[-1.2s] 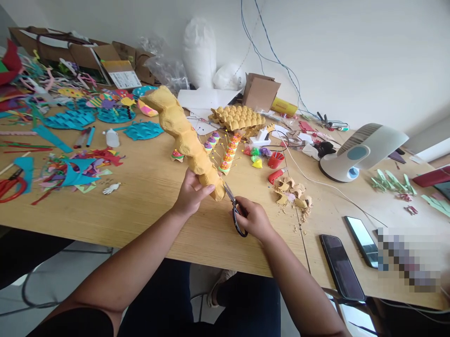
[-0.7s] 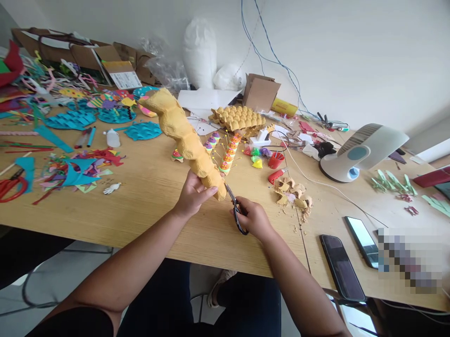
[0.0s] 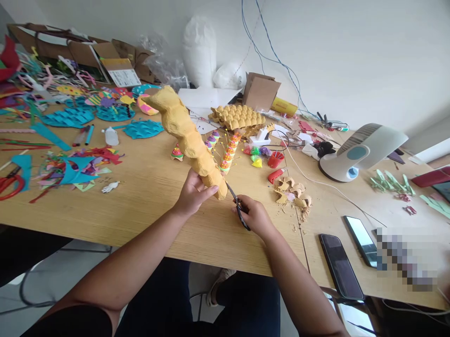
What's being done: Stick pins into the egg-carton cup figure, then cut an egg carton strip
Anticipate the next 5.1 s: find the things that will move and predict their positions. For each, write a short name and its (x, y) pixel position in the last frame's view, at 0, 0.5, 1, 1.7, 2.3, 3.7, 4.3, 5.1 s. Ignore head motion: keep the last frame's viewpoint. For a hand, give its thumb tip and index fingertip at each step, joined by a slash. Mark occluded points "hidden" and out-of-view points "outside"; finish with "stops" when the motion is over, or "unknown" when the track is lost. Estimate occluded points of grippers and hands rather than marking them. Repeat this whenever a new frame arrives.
yellow egg carton strip: (190, 142) (195, 145) (195, 146) (196, 146) (199, 150) (204, 155) (209, 159) (214, 166)
left hand: (218, 187)/(210, 165) (220, 190)/(214, 170) (219, 189)/(214, 167) (220, 190)/(214, 168) (215, 183)/(212, 166) (213, 182)/(215, 167) (212, 183)/(216, 168) (212, 185)/(218, 173)

